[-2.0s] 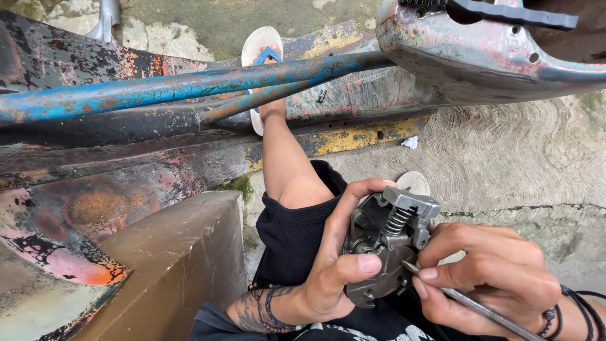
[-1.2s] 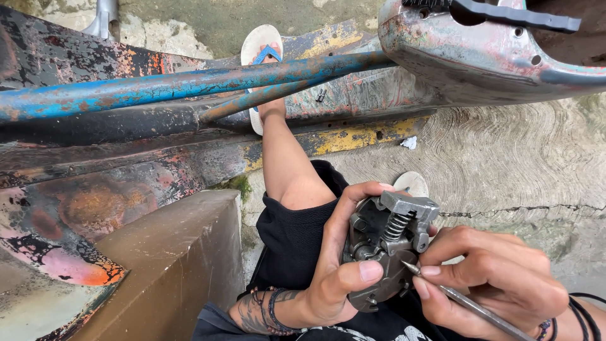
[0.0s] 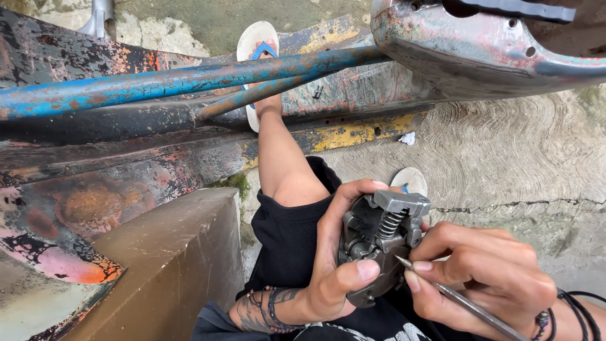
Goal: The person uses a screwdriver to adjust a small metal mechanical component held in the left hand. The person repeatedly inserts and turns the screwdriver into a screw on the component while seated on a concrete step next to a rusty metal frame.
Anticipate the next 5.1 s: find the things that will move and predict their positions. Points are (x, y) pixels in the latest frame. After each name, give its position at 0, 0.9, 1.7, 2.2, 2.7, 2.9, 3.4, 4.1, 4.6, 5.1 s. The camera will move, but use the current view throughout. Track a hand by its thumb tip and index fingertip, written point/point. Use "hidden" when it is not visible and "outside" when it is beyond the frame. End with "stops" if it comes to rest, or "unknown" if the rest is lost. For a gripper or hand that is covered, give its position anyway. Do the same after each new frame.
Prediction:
gray metal mechanism with spring: (382, 246) (384, 251) (384, 250) (386, 252) (386, 252) (387, 253) (389, 253) (389, 250) (393, 256) (393, 257)
thin steel screwdriver: (468, 304) (472, 308) (468, 306) (470, 307) (473, 312) (476, 310) (478, 310) (482, 313) (477, 312) (481, 320)
left hand: (370, 264)/(380, 190) (375, 269)/(384, 194) (378, 267)/(385, 192) (381, 271)/(387, 195) (379, 269)/(386, 193) (380, 269)/(389, 195) (382, 270)/(388, 193) (382, 265)/(390, 190) (386, 272)/(397, 197) (387, 272)/(399, 195)
right hand: (406, 273)/(440, 280) (407, 279)/(443, 286) (406, 272)/(447, 280) (409, 276)/(445, 281) (406, 279)/(444, 285) (409, 276)/(448, 281) (409, 272)/(442, 279) (410, 273)/(447, 285) (410, 275)/(444, 280) (411, 277)/(461, 292)

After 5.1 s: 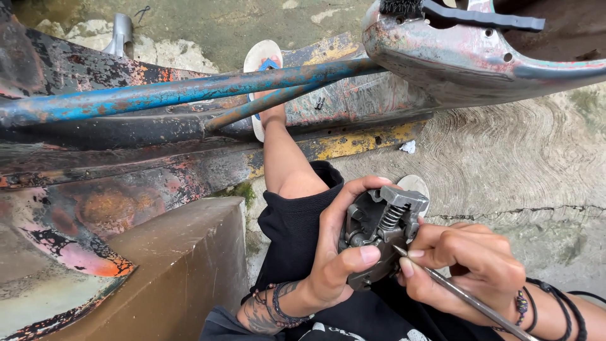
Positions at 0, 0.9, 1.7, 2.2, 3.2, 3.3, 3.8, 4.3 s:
thin steel screwdriver: (466, 297) (483, 289) (473, 284) (479, 288) (484, 288) (485, 285) (487, 285) (481, 285)
left hand: (375, 249)/(387, 185) (358, 234)/(381, 176) (360, 240)/(379, 180) (369, 245)/(404, 191) (374, 253)/(411, 200) (373, 251)/(411, 197) (371, 252)/(406, 194) (370, 254)/(405, 195)
right hand: (401, 261)/(448, 274) (406, 260)/(434, 265) (398, 255)/(422, 260) (416, 266)/(436, 257) (412, 266)/(446, 274) (413, 265)/(445, 272) (414, 262)/(443, 269) (411, 265)/(441, 274)

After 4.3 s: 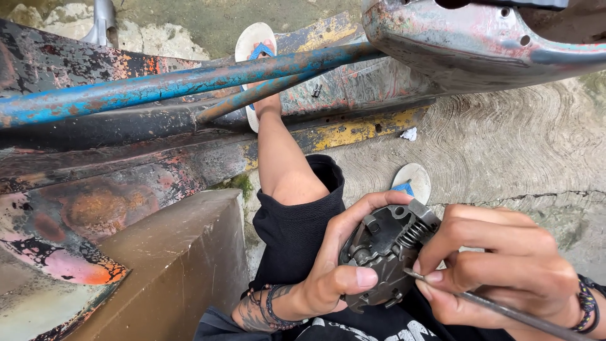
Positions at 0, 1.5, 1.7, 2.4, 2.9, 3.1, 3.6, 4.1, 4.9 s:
thin steel screwdriver: (494, 306) (486, 305) (487, 304) (485, 302) (483, 310) (481, 306) (483, 306) (482, 308) (480, 312)
right hand: (416, 281)/(448, 289) (414, 285)/(441, 288) (413, 284)/(441, 290) (414, 286)/(441, 288) (411, 282)/(449, 292) (409, 278)/(443, 286) (417, 288)/(435, 288) stops

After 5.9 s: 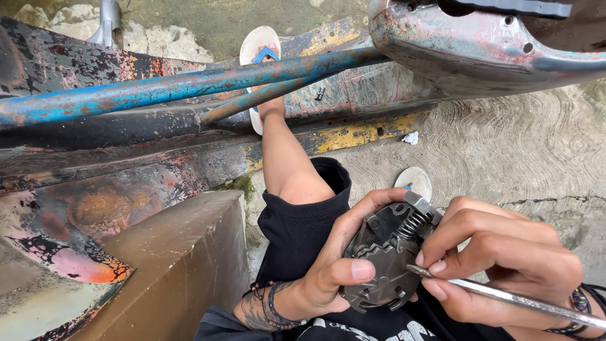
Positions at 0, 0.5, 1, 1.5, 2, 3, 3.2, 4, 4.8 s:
thin steel screwdriver: (504, 296) (516, 279) (533, 281) (514, 307) (504, 315) (494, 305) (495, 305) (511, 303) (507, 304)
left hand: (371, 265)/(412, 201) (375, 266)/(411, 201) (367, 262)/(412, 208) (361, 258)/(407, 204) (365, 265)/(406, 202) (366, 270)/(403, 205) (368, 272)/(404, 205) (372, 264)/(405, 203) (375, 271)/(404, 205)
right hand: (422, 280)/(440, 277) (534, 312)/(465, 266) (525, 319)/(463, 266) (432, 294)/(444, 283) (425, 290)/(443, 292) (426, 289)/(433, 284) (426, 284)/(443, 283) (420, 270)/(461, 278) (419, 273)/(450, 279)

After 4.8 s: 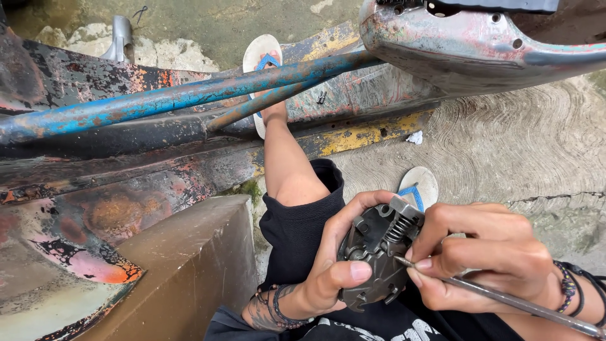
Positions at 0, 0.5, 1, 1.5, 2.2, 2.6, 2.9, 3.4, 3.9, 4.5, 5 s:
gray metal mechanism with spring: (378, 253) (380, 250) (379, 252) (379, 247) (379, 249) (383, 244) (353, 229) (365, 230) (365, 211) (379, 224) (372, 225)
thin steel screwdriver: (494, 295) (492, 292) (490, 301) (487, 297) (482, 296) (519, 273) (598, 125) (476, 37) (497, 228) (498, 210) (523, 205)
black-handled wire brush: (469, 2) (469, 2) (469, 2) (469, 2) (469, 2) (469, 2) (469, 2) (464, 4) (453, 206) (453, 190) (469, 186)
left hand: (363, 264)/(395, 202) (363, 259)/(395, 197) (363, 262)/(394, 198) (360, 256)/(392, 195) (359, 257)/(391, 195) (358, 249)/(399, 188) (312, 212)/(407, 223) (346, 244)/(359, 171) (361, 231)/(340, 160) (388, 243)/(367, 171) (377, 243)/(361, 171)
right hand: (409, 266)/(440, 272) (406, 268)/(440, 271) (407, 274)/(436, 275) (405, 274)/(433, 277) (406, 277)/(427, 275) (452, 273)/(462, 266) (570, 57)/(547, 58) (439, 2)/outside (426, 219)/(445, 215) (426, 206)/(463, 198) (449, 202)/(486, 194)

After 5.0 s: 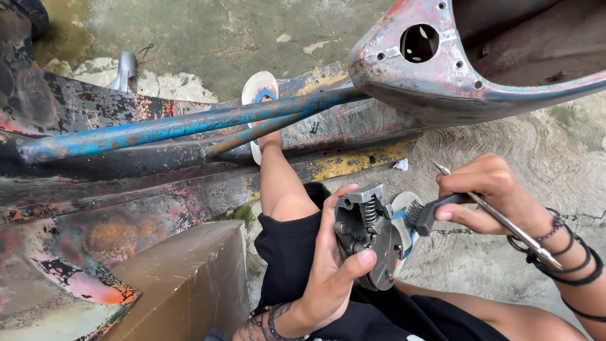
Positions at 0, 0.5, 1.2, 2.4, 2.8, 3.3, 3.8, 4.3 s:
gray metal mechanism with spring: (367, 235) (367, 252) (367, 256) (367, 254) (363, 249) (363, 248) (367, 242) (364, 256)
thin steel screwdriver: (496, 215) (478, 240) (475, 260) (472, 277) (499, 105) (437, 64) (551, 226) (468, 311)
black-handled wire brush: (450, 200) (437, 223) (437, 237) (450, 243) (483, 75) (436, 50) (428, 56) (428, 56)
left hand: (372, 249)/(355, 188) (364, 256)/(368, 206) (371, 257)/(366, 215) (355, 234)/(373, 208) (350, 221)/(380, 203) (348, 219)/(374, 193) (340, 222)/(364, 199) (348, 259)/(370, 207)
right hand: (434, 214)/(465, 207) (413, 245)/(444, 224) (411, 271)/(447, 242) (404, 261)/(445, 249) (462, 76)/(475, 79) (406, 49)/(421, 34) (470, 180)/(447, 176) (396, 288)/(409, 283)

